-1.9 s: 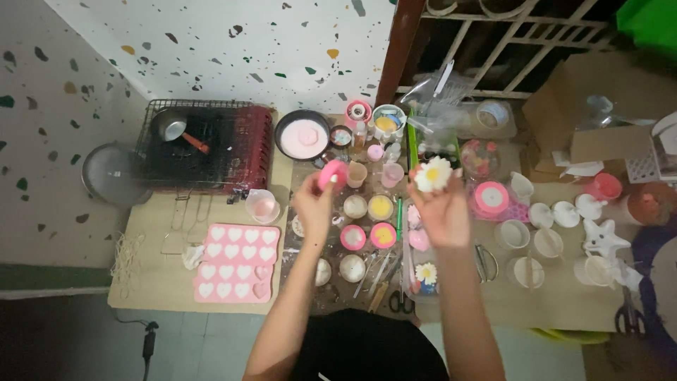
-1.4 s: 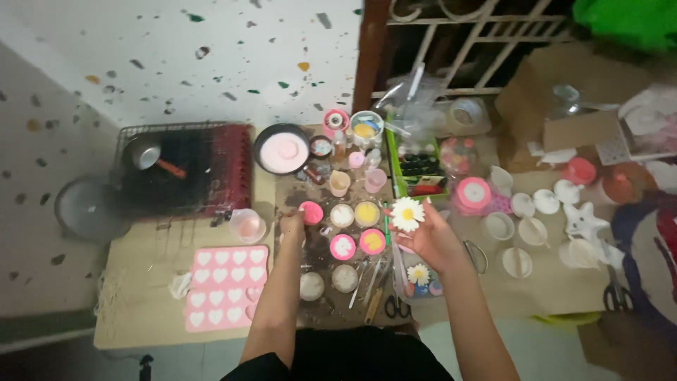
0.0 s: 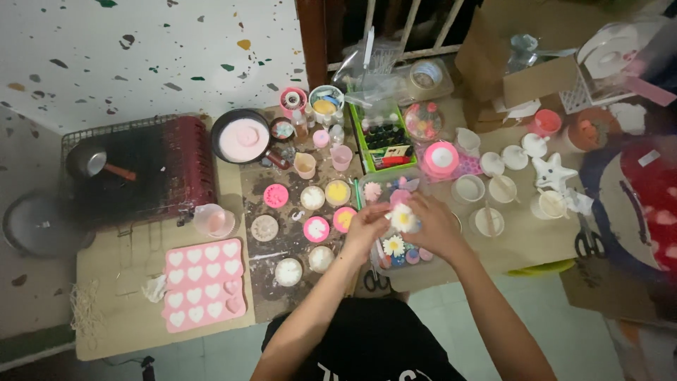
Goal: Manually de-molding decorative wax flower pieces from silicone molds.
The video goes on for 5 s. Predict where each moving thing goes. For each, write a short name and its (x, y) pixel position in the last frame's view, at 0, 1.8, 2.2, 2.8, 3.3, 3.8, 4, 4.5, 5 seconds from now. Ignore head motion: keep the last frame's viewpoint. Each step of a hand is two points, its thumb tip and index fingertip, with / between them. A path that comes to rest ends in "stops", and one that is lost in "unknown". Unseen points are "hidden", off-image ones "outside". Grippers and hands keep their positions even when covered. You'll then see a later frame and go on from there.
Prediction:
white wax daisy with yellow center: (402, 218) hidden hidden (426, 248) (421, 259) stops
round translucent silicone mold: (312, 198) (314, 200) (303, 183) (357, 179) (360, 192) (351, 202) (351, 202) (343, 204) (343, 214)
white wax flower: (312, 198) (314, 200) (303, 183) (357, 179) (360, 192) (351, 202) (351, 202) (343, 204) (343, 214)
left hand: (384, 218)/(385, 206) (315, 202)/(308, 199) (302, 185)/(302, 183) (354, 184)/(342, 168) (363, 196)/(352, 174) (353, 207)/(348, 187) (351, 206)/(346, 186) (342, 209)/(341, 187) (342, 222)/(343, 198)
right hand: (404, 237)/(404, 202) (592, 313)/(625, 289) unknown

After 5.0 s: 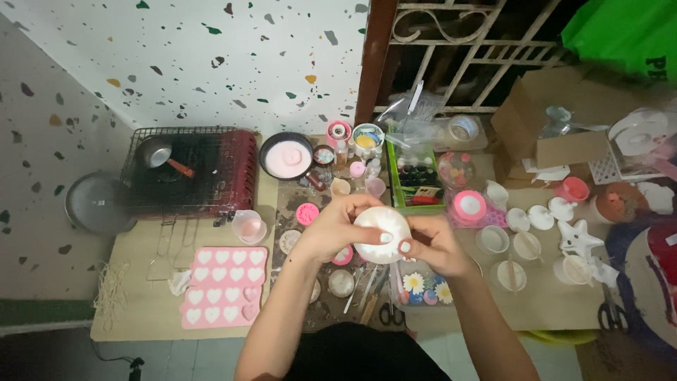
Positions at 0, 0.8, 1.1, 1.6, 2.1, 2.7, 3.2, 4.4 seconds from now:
round translucent silicone mold: (381, 234) (381, 240) (379, 241) (384, 248) (377, 207) (375, 220) (376, 213) (378, 219)
white wax flower: (381, 234) (381, 242) (379, 244) (384, 252) (377, 207) (375, 220) (376, 213) (378, 219)
left hand: (383, 239)/(387, 219) (383, 248)/(384, 231) (381, 249)/(382, 232) (385, 254)/(380, 241) (381, 215)/(373, 205) (376, 223)/(381, 212) (378, 217)/(379, 202) (380, 218)/(385, 206)
right hand: (403, 246)/(391, 237) (400, 245)/(397, 245) (407, 236)/(394, 240) (398, 232)/(395, 234) (420, 196)/(415, 208) (391, 217)/(379, 216) (392, 216)/(384, 213) (395, 217)/(389, 219)

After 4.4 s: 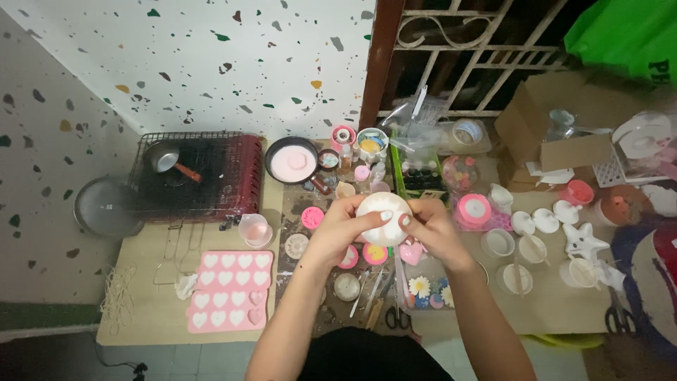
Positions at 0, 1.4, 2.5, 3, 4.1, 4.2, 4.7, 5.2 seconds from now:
round translucent silicone mold: (383, 219) (381, 208) (380, 214) (363, 251) (394, 224) (396, 223) (394, 209) (398, 211)
white wax flower: (383, 219) (381, 210) (382, 216) (363, 249) (394, 228) (395, 228) (396, 214) (399, 216)
left hand: (385, 218)/(390, 207) (376, 203)/(380, 197) (374, 204)/(384, 204) (368, 257)/(366, 248) (381, 217)/(391, 219) (382, 216)/(392, 220) (388, 209)/(389, 203) (379, 201)/(393, 206)
right hand: (400, 217)/(394, 219) (388, 229)/(388, 213) (390, 239)/(385, 225) (377, 258)/(372, 262) (411, 249)/(405, 227) (413, 247)/(407, 228) (387, 235)/(421, 201) (382, 233)/(430, 196)

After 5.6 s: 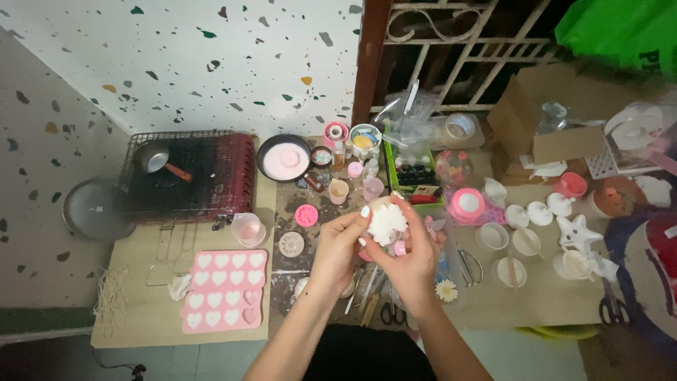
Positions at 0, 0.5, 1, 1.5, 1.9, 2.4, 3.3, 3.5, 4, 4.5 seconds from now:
round translucent silicone mold: (385, 218) (360, 246) (372, 238) (380, 239) (384, 228) (395, 231) (364, 238) (339, 226) (294, 250) (326, 243)
white wax flower: (387, 222) (365, 244) (422, 265) (411, 288) stops
left hand: (365, 214)/(378, 215) (344, 234)/(353, 233) (353, 230)/(363, 230) (360, 233)/(370, 231) (370, 228)/(376, 226) (377, 218)/(388, 226) (346, 233)/(351, 237) (321, 224)/(326, 226) (279, 246)/(285, 251) (315, 242)/(320, 241)
right hand: (366, 239)/(400, 199) (357, 258)/(378, 227) (431, 254)/(421, 260) (414, 260)/(417, 266) (382, 243)/(396, 251) (402, 244)/(411, 265) (380, 242)/(380, 259) (361, 229)/(361, 244) (298, 155)/(302, 169) (353, 221)/(352, 223)

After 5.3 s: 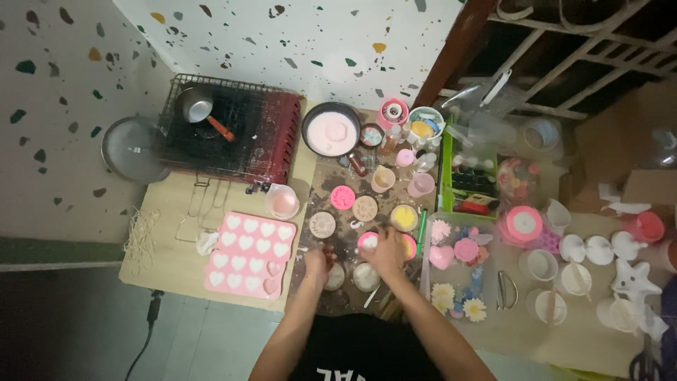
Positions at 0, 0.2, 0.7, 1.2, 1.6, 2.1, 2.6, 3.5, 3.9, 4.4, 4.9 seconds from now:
round pink silicone mold: (342, 197) (342, 197) (340, 189) (339, 163) (367, 174) (341, 152) (318, 185) (330, 202) stops
translucent mold with yellow wax: (403, 217) (403, 217) (396, 206) (390, 205) (389, 204) (389, 203) (384, 192) (401, 207) (406, 211) stops
left hand: (321, 244)/(325, 243) (326, 235)/(325, 232) (344, 205)/(327, 175) (352, 176)/(328, 157) (379, 200)/(340, 159) (357, 171)/(325, 146) (347, 188)/(334, 181) (406, 214)/(406, 203) (412, 218)/(413, 206) (409, 209)/(414, 203) (414, 214)/(417, 205)
right hand: (365, 248)/(383, 224) (393, 223)/(411, 203) (388, 219)/(409, 194) (384, 219)/(400, 192) (381, 212)/(393, 189) (380, 214)/(399, 189) (377, 209)/(393, 172) (421, 229)/(417, 224) (430, 234)/(421, 218) (420, 229)/(412, 219) (426, 235)/(417, 220)

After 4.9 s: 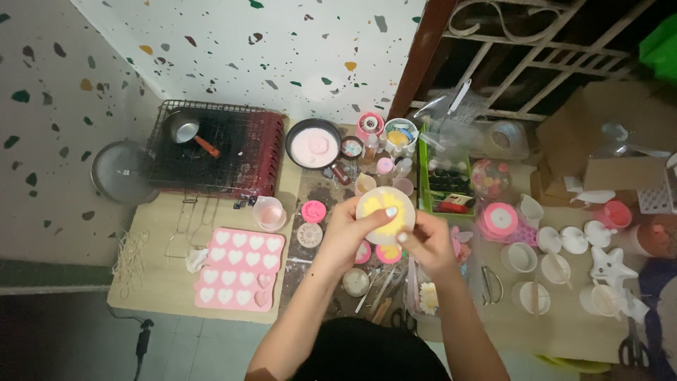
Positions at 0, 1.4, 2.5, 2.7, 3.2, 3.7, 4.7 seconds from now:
translucent mold with yellow wax: (385, 215) (398, 225) (399, 231) (398, 208) (400, 211) (400, 199) (399, 198)
left hand: (388, 214)/(390, 207) (401, 230)/(401, 221) (402, 235)/(404, 225) (404, 216)/(402, 204) (404, 215)/(407, 204) (403, 203)/(404, 195) (401, 196)/(401, 189)
right hand: (401, 233)/(393, 222) (419, 215)/(422, 225) (415, 201)/(409, 219) (428, 195)/(412, 199) (423, 205)/(407, 200) (428, 196)/(417, 190) (410, 210)/(407, 207)

